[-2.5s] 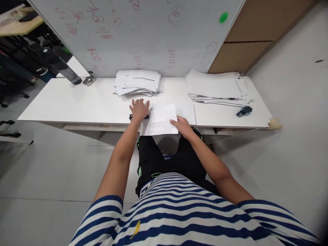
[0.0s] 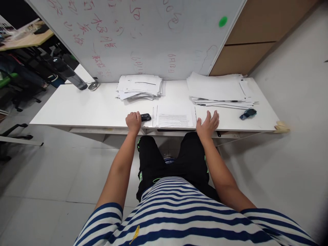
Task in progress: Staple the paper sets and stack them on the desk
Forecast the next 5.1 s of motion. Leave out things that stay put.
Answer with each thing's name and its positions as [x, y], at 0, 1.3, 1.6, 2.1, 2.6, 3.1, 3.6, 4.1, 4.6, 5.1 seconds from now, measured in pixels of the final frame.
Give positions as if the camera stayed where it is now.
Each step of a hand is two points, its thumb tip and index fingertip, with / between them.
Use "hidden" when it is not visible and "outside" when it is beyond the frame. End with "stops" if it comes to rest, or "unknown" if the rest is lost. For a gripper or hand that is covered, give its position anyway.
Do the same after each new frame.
black stapler: [143, 118] [131, 119] stops
paper set with dense text: [141, 84] [141, 84] [140, 82] [140, 83] [142, 83] [141, 69] [164, 80] [176, 108] [177, 112] [175, 117]
left hand: [136, 112]/[138, 117] [150, 88]/[141, 84] [144, 86]/[141, 85] [144, 88]/[137, 80] [150, 90]/[141, 86] [138, 77]/[138, 83] [153, 92]/[148, 101] [165, 117]/[161, 117] [165, 119]/[163, 126] [163, 119]/[161, 117]
right hand: [199, 120]/[207, 111] [199, 118]/[201, 112] [199, 119]/[200, 112] [198, 120]/[200, 113] [198, 119]/[200, 113] [198, 120]/[200, 113] [201, 113]/[203, 107] [196, 112]/[195, 119] [197, 114]/[201, 122] [192, 118]/[201, 128]

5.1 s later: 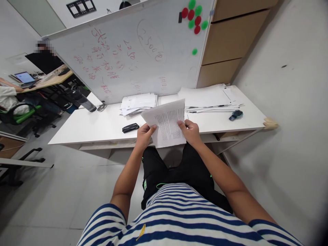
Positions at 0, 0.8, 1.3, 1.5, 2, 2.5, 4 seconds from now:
paper set with dense text: [167, 124] [166, 104] [169, 113] [168, 114] [172, 126] [180, 135] [156, 135]
left hand: [156, 126]/[156, 125] [154, 111]/[154, 110] [161, 119]/[161, 119] [161, 119]/[160, 120] [161, 130]/[159, 129] [134, 129]/[132, 124] [147, 122]/[146, 121]
right hand: [178, 121]/[189, 130] [176, 110]/[178, 111] [177, 120]/[178, 121] [177, 119]/[178, 118] [178, 131]/[179, 130] [190, 136]/[189, 136] [165, 135]/[164, 134]

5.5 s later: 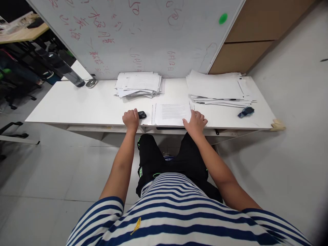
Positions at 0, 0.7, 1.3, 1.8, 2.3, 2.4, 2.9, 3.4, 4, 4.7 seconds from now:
stamped paper set with paragraph: [138, 81] [138, 81] [140, 81] [140, 79] [141, 83] [141, 81] [133, 60] [179, 100] [178, 107] [175, 101]
left hand: [134, 110]/[136, 115] [134, 100]/[132, 100] [153, 93]/[147, 82] [145, 82]/[142, 86] [150, 91]/[147, 85] [149, 89]/[147, 86] [134, 64]/[136, 67] [157, 98]/[168, 97] [158, 109]/[159, 105] [161, 109]/[160, 107]
right hand: [185, 119]/[191, 112] [198, 112]/[208, 103] [197, 111]/[207, 102] [196, 113]/[206, 104] [196, 112]/[206, 104] [196, 112]/[206, 104] [197, 111]/[208, 104] [191, 110]/[186, 104] [191, 109]/[191, 107] [185, 107]/[189, 103]

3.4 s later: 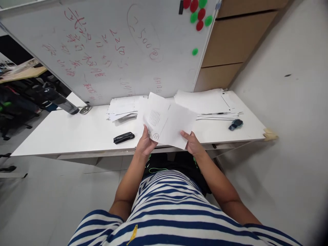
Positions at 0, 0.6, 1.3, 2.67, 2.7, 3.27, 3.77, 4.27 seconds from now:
stamped paper set with paragraph: [167, 122] [168, 128] [165, 121] [154, 137] [154, 138] [154, 138] [150, 139] [151, 139]
left hand: [146, 122]/[156, 118] [146, 132]/[149, 127] [151, 130]/[151, 128] [129, 139]/[126, 135] [129, 140]/[127, 136] [131, 142]/[129, 137] [124, 128]/[126, 128] [141, 125]/[137, 123]
right hand: [180, 130]/[176, 123] [180, 129]/[181, 126] [175, 127]/[178, 122] [162, 140]/[163, 135] [162, 140]/[164, 135] [162, 140]/[163, 135] [162, 139]/[161, 136] [161, 139]/[160, 137]

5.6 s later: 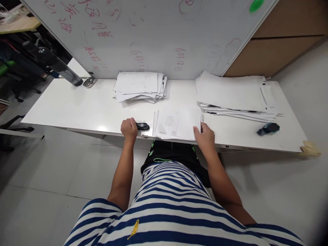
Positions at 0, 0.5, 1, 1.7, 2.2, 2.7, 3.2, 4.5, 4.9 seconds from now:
left hand: [131, 119]/[135, 125] [132, 119]/[133, 124] [152, 90]/[147, 82] [146, 80]/[143, 87] [144, 79]/[143, 86] unknown
right hand: [195, 127]/[195, 125] [208, 125]/[217, 118] stops

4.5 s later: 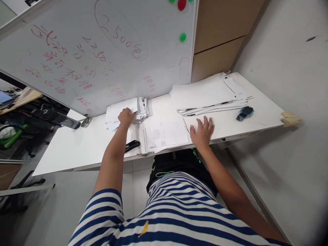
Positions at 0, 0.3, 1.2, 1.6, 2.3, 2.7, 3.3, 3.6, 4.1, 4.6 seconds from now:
stamped paper set with sparse text: [122, 110] [120, 111] [154, 121] [155, 128] [160, 131] [162, 133] [164, 131] [166, 140] [157, 144] [154, 147]
left hand: [135, 112]/[131, 112] [130, 109]/[130, 114] [128, 130]/[136, 121] [127, 140]/[134, 134] [149, 140]/[148, 137] [151, 138]/[150, 136] [151, 137]/[151, 135] [136, 148]/[132, 141] [136, 150]/[135, 146] [130, 136]/[134, 136]

